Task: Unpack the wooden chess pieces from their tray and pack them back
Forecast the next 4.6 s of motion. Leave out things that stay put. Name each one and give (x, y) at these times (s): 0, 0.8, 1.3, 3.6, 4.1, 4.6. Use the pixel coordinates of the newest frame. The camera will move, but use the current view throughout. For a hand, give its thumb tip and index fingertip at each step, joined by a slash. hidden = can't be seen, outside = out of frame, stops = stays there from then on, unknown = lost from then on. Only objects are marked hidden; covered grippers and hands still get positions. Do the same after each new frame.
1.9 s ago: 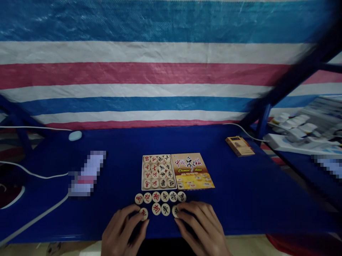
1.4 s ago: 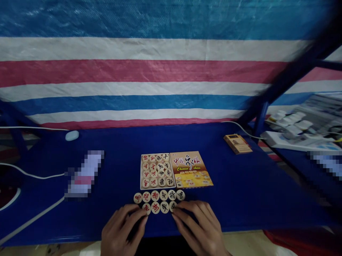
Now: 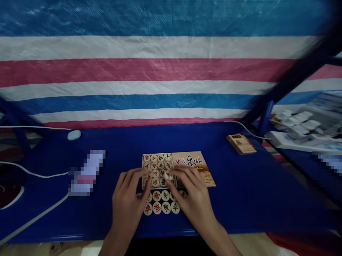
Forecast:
round wooden chess piece, red character: (146, 174) (137, 211) stops
round wooden chess piece, black character: (169, 175) (186, 208) stops
left hand: (147, 180)/(149, 174) (133, 218)/(135, 214) (130, 216)/(134, 208) unknown
right hand: (172, 180)/(169, 175) (193, 215)/(188, 210) (195, 217)/(189, 208) (175, 230)/(170, 225) (176, 230)/(170, 224) (183, 224)/(178, 215)

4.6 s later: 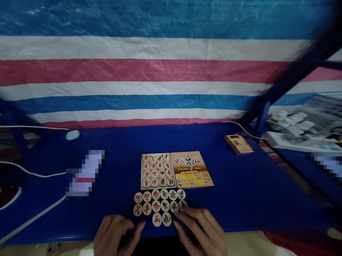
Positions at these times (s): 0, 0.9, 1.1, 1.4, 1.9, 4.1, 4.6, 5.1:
left hand: (137, 219)/(131, 227) (140, 211)/(133, 218) (140, 211)/(133, 217) (140, 210)/(133, 217) (136, 209)/(129, 219) unknown
right hand: (182, 223)/(177, 214) (183, 213)/(183, 216) (183, 213)/(183, 215) (184, 213)/(183, 213) (176, 207)/(176, 199) (184, 228)/(178, 221) (189, 226)/(181, 218) (190, 219)/(181, 213)

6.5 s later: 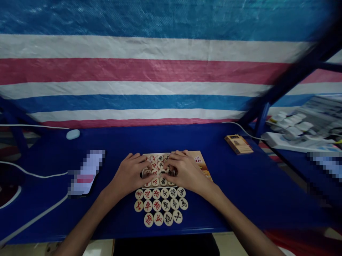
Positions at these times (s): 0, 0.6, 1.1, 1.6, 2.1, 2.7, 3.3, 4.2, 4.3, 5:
round wooden chess piece, red character: (154, 173) (155, 172) (155, 172) (153, 164) (154, 168) (156, 194) stops
round wooden chess piece, black character: (162, 172) (162, 172) (162, 172) (161, 163) (163, 168) (166, 193) stops
round wooden chess piece, red character: (154, 165) (154, 165) (154, 165) (154, 165) (154, 165) (154, 165) (154, 165) (153, 166) (152, 167) (137, 191)
round wooden chess piece, black character: (161, 165) (161, 165) (161, 165) (161, 165) (161, 165) (161, 165) (161, 165) (161, 166) (160, 166) (182, 195)
left hand: (153, 174)/(149, 171) (155, 175)/(150, 173) (155, 173)/(151, 173) (152, 167)/(150, 164) (152, 174)/(155, 165) (152, 199)/(154, 189) (154, 201)/(157, 192) (153, 169)/(153, 164) (154, 168)/(153, 163) (137, 194)/(136, 185)
right hand: (162, 174)/(166, 170) (162, 173)/(166, 172) (164, 172)/(166, 171) (161, 166)/(163, 161) (165, 174)/(164, 165) (169, 202)/(167, 190) (168, 200)/(164, 190) (163, 169)/(161, 164) (163, 169)/(162, 164) (185, 199)/(184, 190)

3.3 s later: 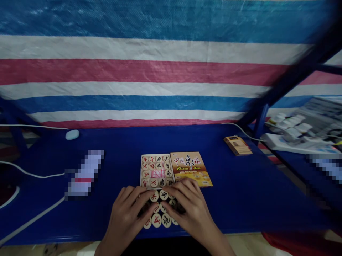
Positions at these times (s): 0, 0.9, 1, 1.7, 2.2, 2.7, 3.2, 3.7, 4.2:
round wooden chess piece, red character: (152, 166) (152, 167) (151, 167) (136, 191) (139, 190) (142, 198) (146, 197) stops
round wooden chess piece, black character: (159, 166) (159, 167) (159, 167) (180, 196) (180, 194) (176, 197) (174, 196) stops
left hand: (153, 202)/(156, 193) (152, 169)/(152, 164) (152, 169)/(152, 164) (135, 194)/(134, 186) (137, 196)/(138, 186) (140, 204)/(141, 195) (142, 205)/(146, 193) (140, 201)/(144, 190) (149, 158)/(151, 158)
right hand: (167, 201)/(163, 190) (162, 169)/(160, 165) (162, 169)/(160, 164) (183, 200)/(183, 191) (182, 199)/(181, 191) (180, 203)/(178, 194) (178, 202)/(177, 192) (181, 202)/(177, 193) (171, 167)/(166, 163)

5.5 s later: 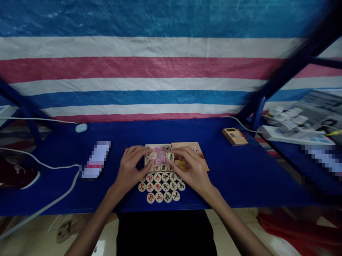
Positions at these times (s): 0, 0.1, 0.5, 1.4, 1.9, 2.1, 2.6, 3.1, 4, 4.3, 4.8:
round wooden chess piece, red character: (152, 156) (146, 165) (138, 179) (142, 177) stops
round wooden chess piece, black character: (170, 156) (177, 167) (183, 180) (180, 176) stops
round wooden chess piece, red character: (149, 160) (149, 160) (149, 160) (149, 160) (149, 160) (149, 161) (151, 162) (151, 161) (154, 163) (151, 193) (155, 187)
round wooden chess piece, black character: (169, 159) (169, 159) (169, 159) (169, 159) (169, 159) (168, 160) (168, 160) (167, 160) (166, 160) (173, 191) (166, 186)
left hand: (151, 160)/(152, 153) (144, 170)/(146, 162) (137, 182)/(137, 175) (135, 175)/(138, 170) (148, 161)/(149, 161) (151, 161)/(150, 162) (153, 161)/(151, 165) (154, 160)/(152, 160) (154, 164)/(150, 162) (148, 195)/(149, 190) (151, 192)/(152, 187)
right hand: (173, 161)/(170, 153) (180, 173)/(177, 164) (186, 184)/(184, 174) (190, 178)/(186, 171) (170, 161)/(168, 159) (167, 161)/(167, 159) (166, 160)/(169, 161) (165, 160)/(170, 161) (167, 161)/(169, 158) (178, 195)/(173, 186) (172, 196)/(168, 184)

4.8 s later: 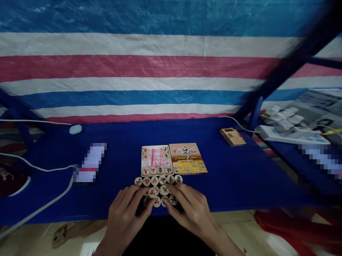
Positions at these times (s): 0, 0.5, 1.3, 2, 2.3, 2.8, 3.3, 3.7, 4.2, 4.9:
round wooden chess piece, red character: (145, 156) (145, 156) (144, 156) (148, 158) (149, 161) (144, 194) (154, 193) stops
round wooden chess piece, black character: (166, 156) (166, 156) (167, 155) (164, 159) (168, 158) (176, 193) (164, 191) stops
left hand: (149, 197)/(149, 191) (150, 197)/(151, 193) (145, 158)/(145, 156) (149, 160)/(148, 157) (148, 166)/(148, 159) (141, 198)/(144, 189) (149, 197)/(153, 187) (152, 195)/(154, 184) (152, 196)/(154, 186) (153, 198)/(154, 188)
right hand: (170, 200)/(166, 188) (172, 201)/(165, 193) (168, 156)/(166, 155) (164, 160)/(165, 156) (170, 161)/(170, 155) (180, 200)/(177, 189) (167, 200)/(164, 188) stops

